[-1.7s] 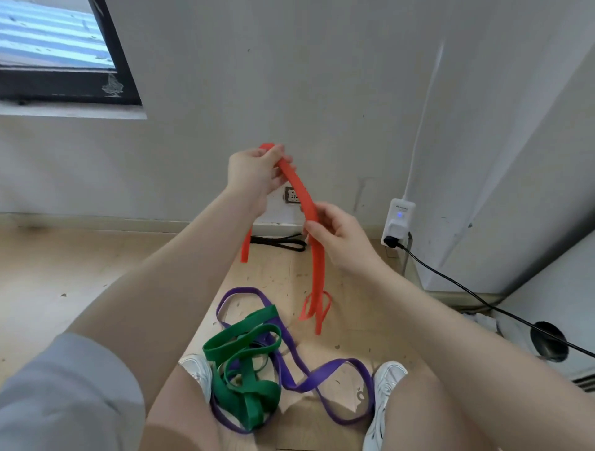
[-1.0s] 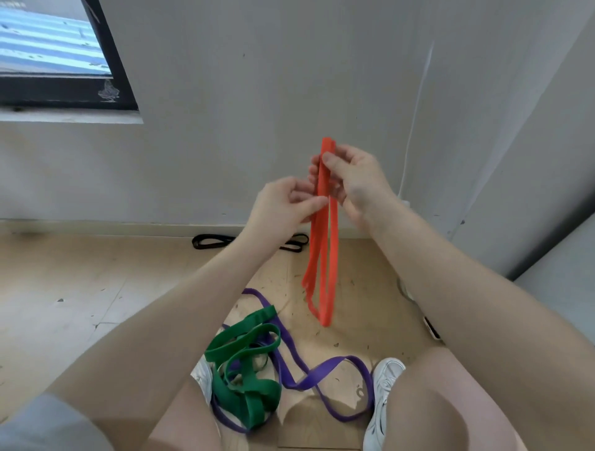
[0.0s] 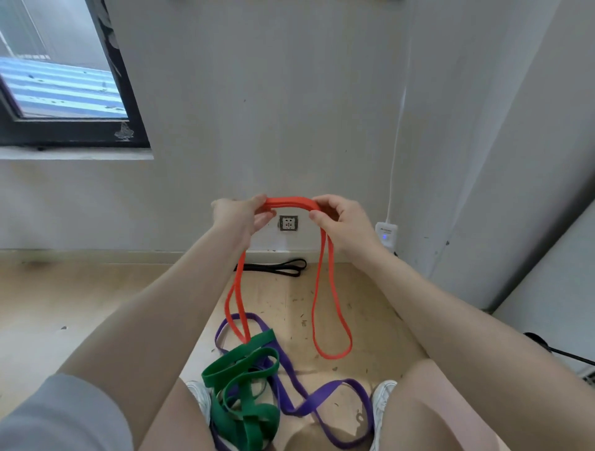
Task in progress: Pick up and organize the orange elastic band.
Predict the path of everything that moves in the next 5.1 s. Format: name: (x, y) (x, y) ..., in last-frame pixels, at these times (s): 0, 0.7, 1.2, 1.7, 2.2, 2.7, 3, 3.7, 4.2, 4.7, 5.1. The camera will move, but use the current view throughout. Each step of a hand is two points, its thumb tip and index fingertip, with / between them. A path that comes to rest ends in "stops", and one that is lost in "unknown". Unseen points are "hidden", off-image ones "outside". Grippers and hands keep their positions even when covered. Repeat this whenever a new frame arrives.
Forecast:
orange elastic band: (293, 203) (307, 271) (309, 266) (307, 281) (301, 272) (301, 280) (306, 282) (301, 251) (293, 243) (288, 254) (280, 261)
left hand: (265, 196)/(248, 204) (292, 206)/(295, 202) (303, 200)/(308, 195) (305, 210)/(304, 203) (301, 232)/(308, 221) (308, 246)/(312, 230) (315, 252)/(317, 240) (306, 210)/(308, 207) (299, 207)/(301, 201) (271, 212)/(271, 208) (257, 240)/(257, 239)
right hand: (310, 209)/(303, 204) (301, 185)/(293, 183) (311, 215)/(301, 204) (304, 206)/(305, 196) (306, 191)/(307, 180) (321, 192)/(326, 183) (318, 197)/(322, 187) (303, 236)/(286, 240) (289, 245)/(279, 239) (284, 253)/(274, 252) (291, 280)/(289, 258)

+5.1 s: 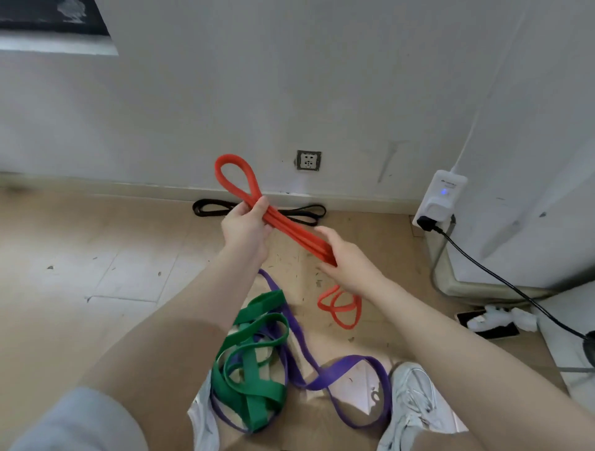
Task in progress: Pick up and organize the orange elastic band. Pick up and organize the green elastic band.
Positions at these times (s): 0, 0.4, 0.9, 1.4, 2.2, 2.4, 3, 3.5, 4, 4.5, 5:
orange elastic band: (297, 232) (278, 217) (261, 228) (256, 225) (258, 222) (261, 219) (263, 223) (264, 222) (272, 234) stops
green elastic band: (251, 361) (251, 361) (251, 361) (251, 361) (251, 361) (251, 361) (251, 361) (251, 361) (254, 366) (259, 346) (277, 323)
left hand: (265, 198)/(266, 198) (248, 215)/(246, 217) (223, 228)/(217, 227) (222, 225)/(219, 240) (227, 227)/(230, 220) (229, 231)/(229, 215) (279, 233)/(284, 225) (277, 237)/(277, 223) (258, 298)/(255, 294) (278, 288)/(282, 277) (295, 179)/(302, 169)
right hand: (312, 261)/(311, 226) (306, 219)/(295, 210) (284, 240)/(279, 233) (279, 231)/(273, 220) (275, 232)/(271, 223) (283, 236)/(283, 226) (334, 241)/(336, 240) (322, 236)/(326, 229) (281, 315)/(289, 298) (289, 271)/(285, 269) (304, 183)/(289, 175)

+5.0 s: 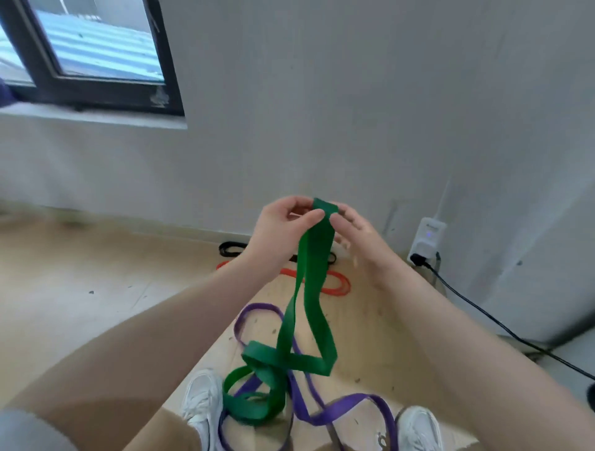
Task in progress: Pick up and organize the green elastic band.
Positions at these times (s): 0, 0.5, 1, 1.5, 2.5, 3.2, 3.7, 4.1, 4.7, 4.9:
green elastic band: (297, 321) (299, 246) (332, 264) (342, 245) (312, 277) (320, 294) (346, 281) (347, 234) (339, 271) (349, 274)
left hand: (319, 213)/(323, 207) (345, 147)/(351, 141) (323, 194)/(343, 172) (339, 193)/(351, 197) (318, 217)/(324, 218) (329, 188)/(323, 190) (325, 194)/(338, 208) (363, 164)/(384, 154) (321, 198)/(317, 172) (330, 171)/(330, 154)
right hand: (324, 215)/(314, 211) (367, 45)/(367, 50) (367, 92)/(353, 98) (361, 102)/(355, 97) (346, 179)/(339, 182) (334, 258)/(319, 256) (342, 179)/(335, 180) (395, 156)/(403, 149) (363, 168)/(375, 161) (367, 171)/(376, 172)

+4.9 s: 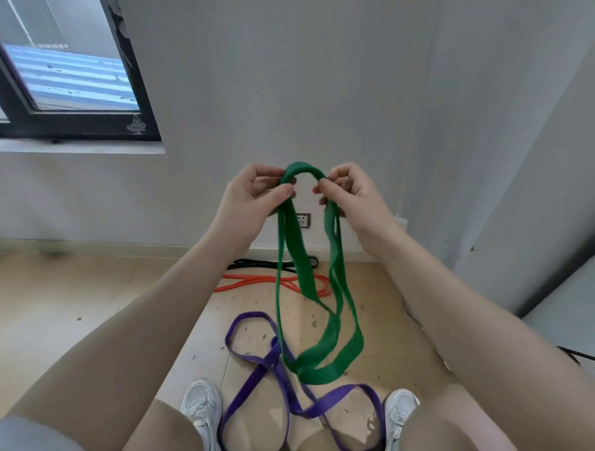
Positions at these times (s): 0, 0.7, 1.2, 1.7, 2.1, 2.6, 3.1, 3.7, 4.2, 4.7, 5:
green elastic band: (311, 270) (297, 267) (297, 292) (288, 311) (288, 260) (292, 258) (279, 295) (271, 308) (275, 310) (272, 304) (272, 302)
left hand: (287, 187)/(286, 174) (303, 199)/(300, 188) (302, 231)/(303, 217) (298, 264)/(294, 247) (286, 236)/(285, 220) (265, 215)/(264, 209) (229, 292)/(231, 293) (225, 300)/(226, 309) (251, 306)/(239, 289) (254, 302)/(255, 294) (247, 298)/(253, 291)
right hand: (317, 184)/(324, 185) (306, 199)/(303, 194) (312, 215)/(300, 188) (304, 216)/(302, 207) (296, 190)/(327, 172) (301, 296)/(305, 255) (304, 293)/(285, 274) (299, 313)/(295, 294) (306, 310)/(302, 304) (303, 305)/(303, 298) (307, 309)/(308, 301)

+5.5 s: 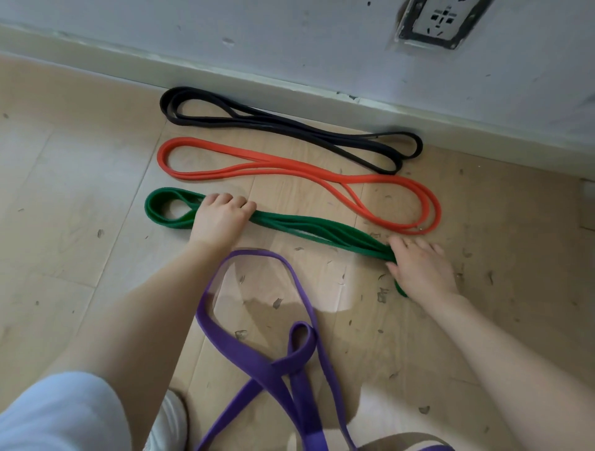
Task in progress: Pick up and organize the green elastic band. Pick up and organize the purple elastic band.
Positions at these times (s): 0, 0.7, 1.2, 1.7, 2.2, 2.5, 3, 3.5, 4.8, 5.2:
green elastic band: (302, 228) (302, 230) (301, 258) stops
purple elastic band: (279, 370) (279, 370) (290, 369) outside hidden hidden hidden hidden hidden hidden
left hand: (239, 220)/(248, 200) (257, 242)/(266, 211) (206, 289)/(205, 286) unknown
right hand: (385, 260)/(387, 242) (355, 268)/(373, 224) (294, 323)/(305, 310) outside unknown

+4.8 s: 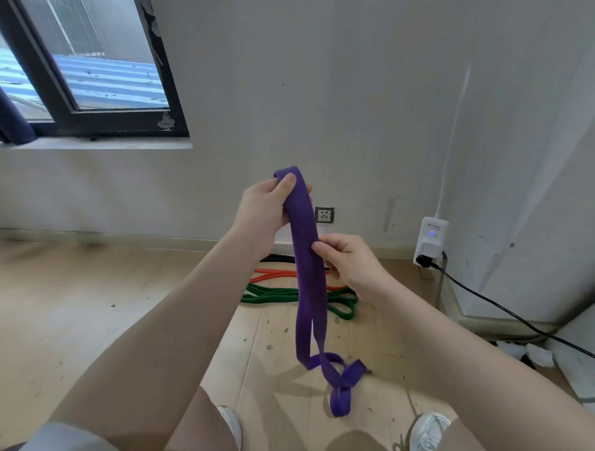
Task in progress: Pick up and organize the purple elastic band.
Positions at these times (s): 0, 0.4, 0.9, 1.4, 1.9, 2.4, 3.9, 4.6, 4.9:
purple elastic band: (311, 279) (313, 303) (308, 284) (307, 292) (309, 286) (317, 293) (314, 224) (317, 286) (317, 319)
left hand: (290, 175)/(301, 182) (302, 258)/(303, 248) (302, 220)/(293, 219) (295, 202)/(299, 209) (295, 206)/(302, 200) (301, 219)/(314, 216) (276, 158)/(272, 153) (291, 203)/(305, 212) (319, 288)/(325, 283)
right hand: (314, 243)/(301, 246) (317, 237)/(315, 239) (312, 257)/(303, 250) (310, 221)/(303, 218) (313, 203)/(309, 202) (321, 217)/(311, 205) (316, 218)/(313, 198) (315, 248)/(308, 243) (313, 256)/(309, 261)

